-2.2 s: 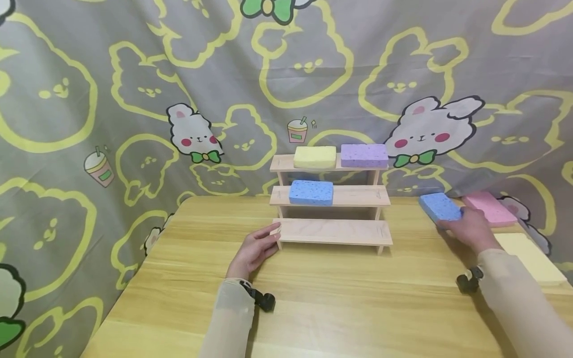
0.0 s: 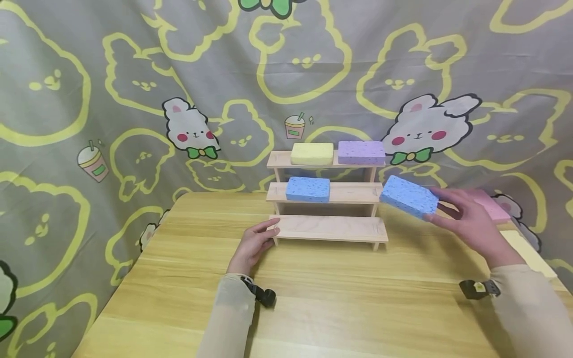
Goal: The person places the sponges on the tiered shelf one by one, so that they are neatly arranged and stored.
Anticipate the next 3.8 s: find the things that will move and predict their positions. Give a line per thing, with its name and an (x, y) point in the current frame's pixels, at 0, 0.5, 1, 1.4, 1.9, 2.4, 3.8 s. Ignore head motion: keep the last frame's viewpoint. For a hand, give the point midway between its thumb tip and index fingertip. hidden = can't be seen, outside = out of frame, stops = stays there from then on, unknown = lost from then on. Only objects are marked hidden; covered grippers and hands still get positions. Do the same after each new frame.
blue sponge: (409, 197) (392, 200) (383, 199) (374, 196) (363, 192) stops
right hand: (433, 204) (414, 203) (408, 201) (396, 195) (384, 190) (381, 187) (423, 214)

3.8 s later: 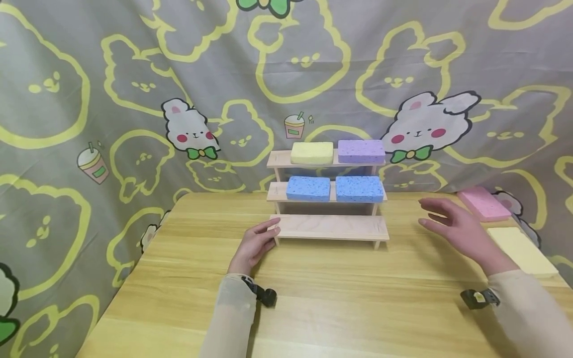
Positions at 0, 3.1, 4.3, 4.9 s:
yellow sponge: (523, 252) hidden (460, 239) (450, 238)

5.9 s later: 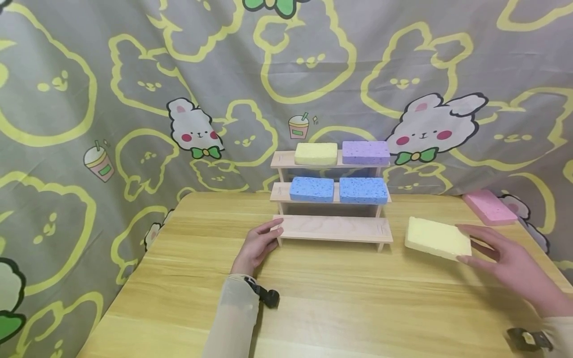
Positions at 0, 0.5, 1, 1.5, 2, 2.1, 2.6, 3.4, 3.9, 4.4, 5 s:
yellow sponge: (438, 240) (428, 238) (417, 238) (399, 237) (390, 236) (386, 236) (366, 237) (337, 233) (323, 231) (313, 229) (309, 225)
right hand: (463, 244) (454, 241) (442, 240) (422, 239) (411, 238) (408, 238) (386, 237) (355, 236) (340, 234) (328, 229) (327, 224)

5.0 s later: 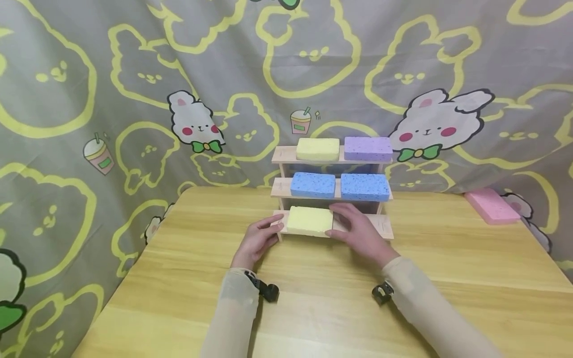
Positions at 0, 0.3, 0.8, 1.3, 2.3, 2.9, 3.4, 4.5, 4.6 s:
right hand: (328, 220) (340, 223) (367, 230) (396, 232) (447, 231) (496, 227) (511, 215) (505, 208) (505, 207)

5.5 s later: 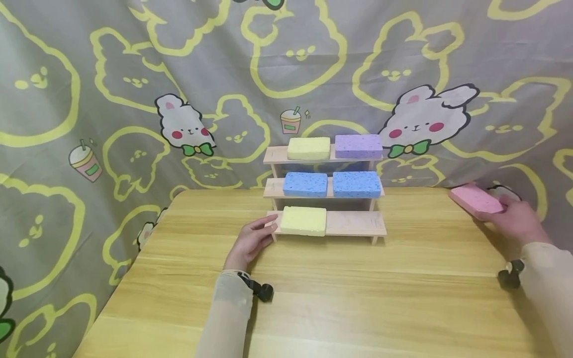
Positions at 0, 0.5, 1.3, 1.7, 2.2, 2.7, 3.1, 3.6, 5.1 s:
pink sponge: (475, 202) (480, 207) (468, 212) (470, 214) (459, 220) (448, 226) (440, 228) (434, 227) (393, 226)
right hand: (493, 207) (499, 212) (492, 217) (493, 218) (485, 223) (473, 227) (465, 228) (459, 226) (416, 226)

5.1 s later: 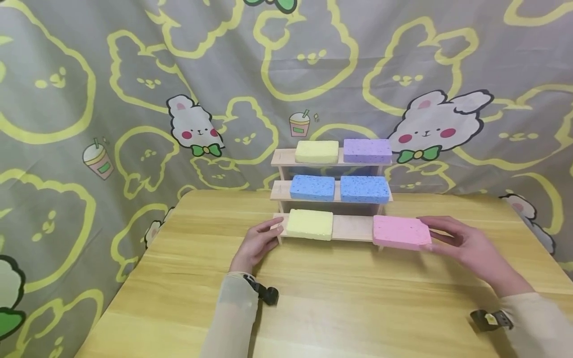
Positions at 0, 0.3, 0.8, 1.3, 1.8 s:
pink sponge: (401, 233) (393, 232) (381, 232) (369, 228) (365, 226)
right hand: (425, 233) (416, 234) (402, 232) (389, 229) (384, 227)

